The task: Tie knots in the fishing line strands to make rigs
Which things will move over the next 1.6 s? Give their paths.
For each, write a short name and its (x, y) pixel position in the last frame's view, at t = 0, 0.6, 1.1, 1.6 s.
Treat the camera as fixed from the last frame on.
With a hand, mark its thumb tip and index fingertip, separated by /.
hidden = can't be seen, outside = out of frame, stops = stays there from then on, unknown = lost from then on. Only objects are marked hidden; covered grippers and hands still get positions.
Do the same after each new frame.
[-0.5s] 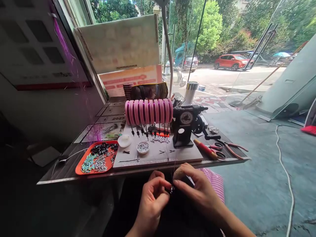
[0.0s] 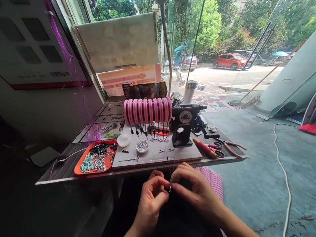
left hand: (168, 194)/(170, 190) (171, 186)/(168, 184) (171, 185)/(167, 183) (175, 185)/(172, 189)
right hand: (172, 183)/(176, 190) (171, 191)/(170, 197) (167, 192)/(165, 200) (185, 168)/(190, 175)

